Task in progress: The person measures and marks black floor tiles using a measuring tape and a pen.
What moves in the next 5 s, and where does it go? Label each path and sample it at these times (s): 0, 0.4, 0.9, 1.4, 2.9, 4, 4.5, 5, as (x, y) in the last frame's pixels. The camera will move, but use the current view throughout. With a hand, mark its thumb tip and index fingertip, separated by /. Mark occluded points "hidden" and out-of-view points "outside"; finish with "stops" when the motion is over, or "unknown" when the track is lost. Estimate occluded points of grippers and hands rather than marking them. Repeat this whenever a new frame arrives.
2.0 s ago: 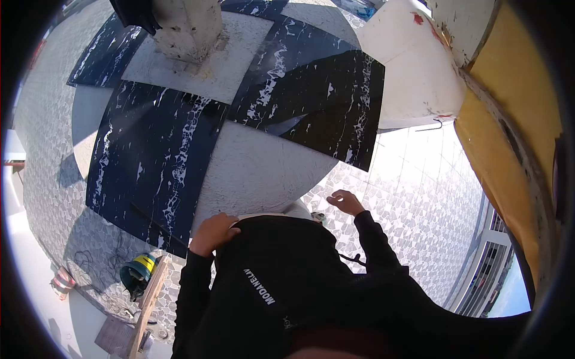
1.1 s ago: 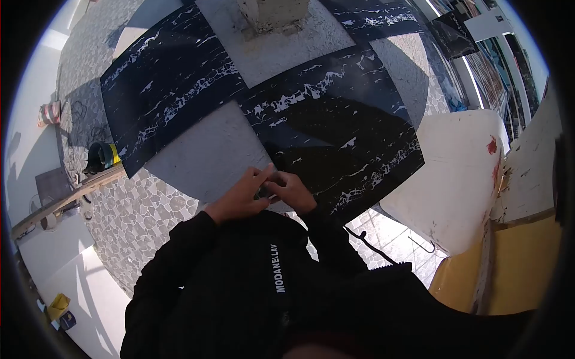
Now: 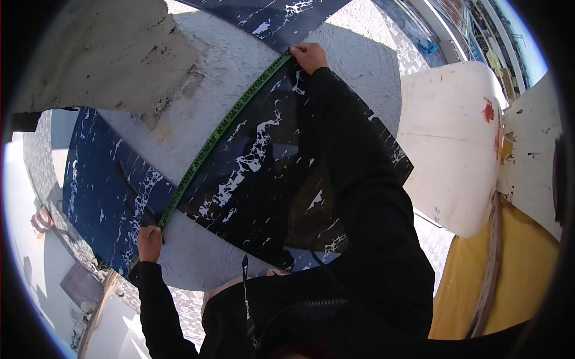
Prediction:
green tape measure: (157, 232) (173, 215) (187, 188) (158, 246) (141, 273) (221, 247) stops
black marble-patterned tile: (283, 166) (283, 166) (283, 166) (283, 166) (283, 166) (286, 178) stops
left hand: (157, 230)/(156, 230) (174, 224)/(171, 226) (175, 214)/(173, 218) (166, 243)/(165, 243) (145, 267)/(144, 267) (215, 238)/(217, 238) (208, 238)/(214, 239) (209, 237)/(215, 237)
right hand: (293, 49)/(294, 48) (304, 46)/(306, 47) (303, 45)/(306, 48) (286, 49)/(282, 45) (170, 195)/(172, 190) (343, 87)/(349, 85) stops

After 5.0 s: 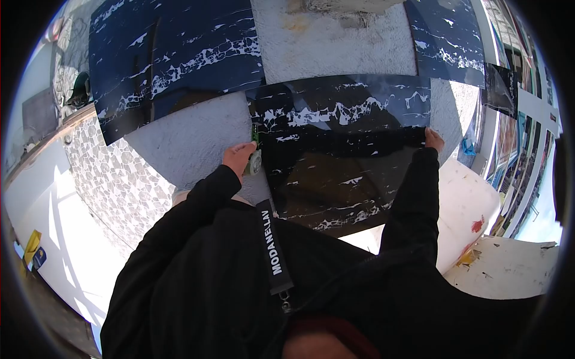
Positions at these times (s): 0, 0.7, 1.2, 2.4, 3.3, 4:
green tape measure: (254, 161) (255, 164) (254, 163) (153, 116) stops
left hand: (254, 143)/(256, 147) (256, 145)/(258, 148) (254, 146)/(257, 147) (159, 114)/(155, 114) stops
right hand: (427, 127)/(429, 129) (429, 136)/(430, 136) (422, 173)/(423, 175) (272, 72)/(272, 70) (263, 77)/(267, 73) (264, 79)/(269, 75)

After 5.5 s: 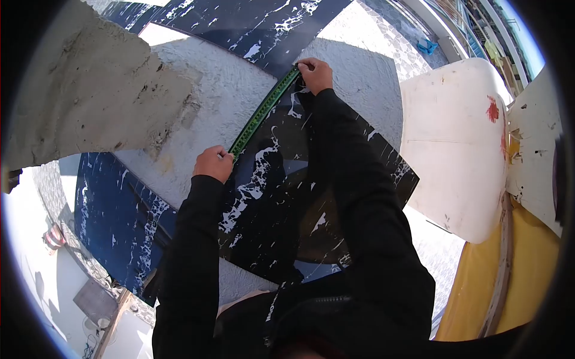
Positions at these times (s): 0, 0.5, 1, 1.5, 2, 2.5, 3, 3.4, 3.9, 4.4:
green tape measure: (227, 159) (226, 156) (228, 161) (213, 189) (159, 285) (159, 279) (195, 277) (201, 277) (206, 284) (206, 284)
black marble-patterned tile: (296, 184) (296, 184) (296, 184) (296, 184) (296, 184) (296, 184) (296, 184) (294, 186) (288, 193) (292, 192)
left hand: (229, 155)/(224, 158) (228, 150)/(223, 155) (232, 150)/(227, 156) (209, 189)/(205, 194) (160, 285)/(158, 287) (159, 280)/(157, 281) (193, 279)/(193, 280) (201, 280)/(193, 274) (255, 277)/(254, 285) (256, 271)/(257, 280)
right hand: (300, 65)/(300, 63) (297, 66)/(298, 65) (297, 67)/(298, 66) (274, 81)/(270, 76) (182, 217)/(182, 214) (181, 219)/(182, 213) (193, 275)/(194, 271) (332, 108)/(335, 106) (344, 104)/(348, 103) (344, 104)/(349, 105)

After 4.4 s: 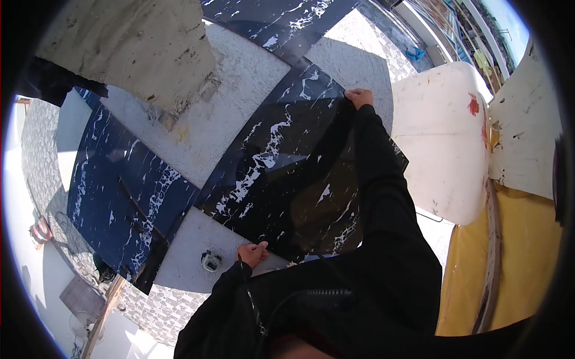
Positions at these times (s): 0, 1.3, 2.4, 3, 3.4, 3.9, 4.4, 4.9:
green tape measure: (211, 260) (211, 260) hidden (186, 278) (156, 260) (159, 258) (157, 258) (229, 153)
left hand: (265, 242)/(265, 253) (262, 243)/(264, 252) (219, 262)/(208, 251) (184, 285)/(183, 280) (152, 265)/(152, 263) (157, 263)/(157, 262) (157, 261)/(155, 260) (233, 155)/(229, 157)
right hand: (345, 92)/(349, 93) (346, 92)/(350, 92) (280, 150)/(281, 144) (195, 248)/(202, 245) (228, 193)/(230, 190) (328, 193)/(336, 179) (325, 195)/(336, 179) (323, 194)/(335, 178)

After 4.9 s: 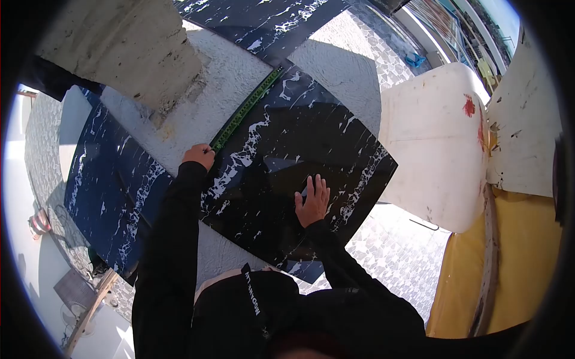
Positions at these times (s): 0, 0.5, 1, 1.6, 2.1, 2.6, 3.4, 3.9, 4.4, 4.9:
green tape measure: (210, 151) (221, 136) (215, 143) (244, 146) (224, 244) hidden hidden (223, 248) stops
black marble-patterned tile: (292, 166) (292, 166) (292, 166) (292, 166) (292, 166) (290, 168) (288, 172) (283, 170) (276, 167) (278, 170)
left hand: (211, 152)/(208, 154) (224, 129)/(221, 133) (223, 130)/(219, 132) (252, 132)/(251, 138) (218, 233)/(216, 234) (223, 228)/(220, 235) (224, 227)/(222, 235) (220, 228)/(222, 238) stops
right hand: (299, 194)/(312, 177) (300, 191)/(312, 175) (301, 192)/(312, 177) (301, 190)/(314, 173) (323, 143)/(327, 137) (331, 100)/(335, 95) (329, 101)/(334, 98) (309, 125)/(316, 110) (339, 116)/(349, 110) (340, 113)/(347, 107)

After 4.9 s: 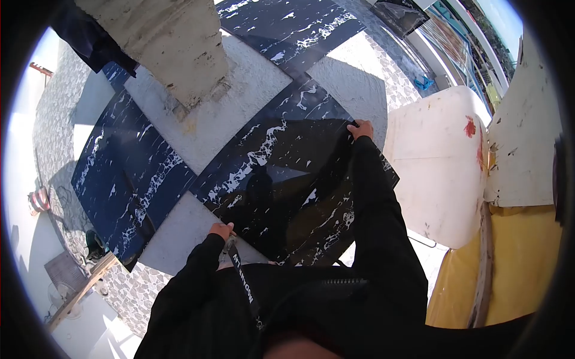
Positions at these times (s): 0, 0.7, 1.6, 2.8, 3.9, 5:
green tape measure: (230, 242) (217, 254) (170, 237) (175, 224) (160, 231) (155, 235)
left hand: (232, 224)/(232, 233) (216, 270)/(208, 252) (170, 244)/(169, 244) (170, 223)/(168, 223) (168, 224)/(166, 226) (164, 229)/(163, 228)
right hand: (350, 126)/(357, 121) (217, 260)/(219, 254) (267, 215)/(283, 197) (266, 214)/(279, 192) (271, 211)/(283, 191) (272, 214)/(272, 202)

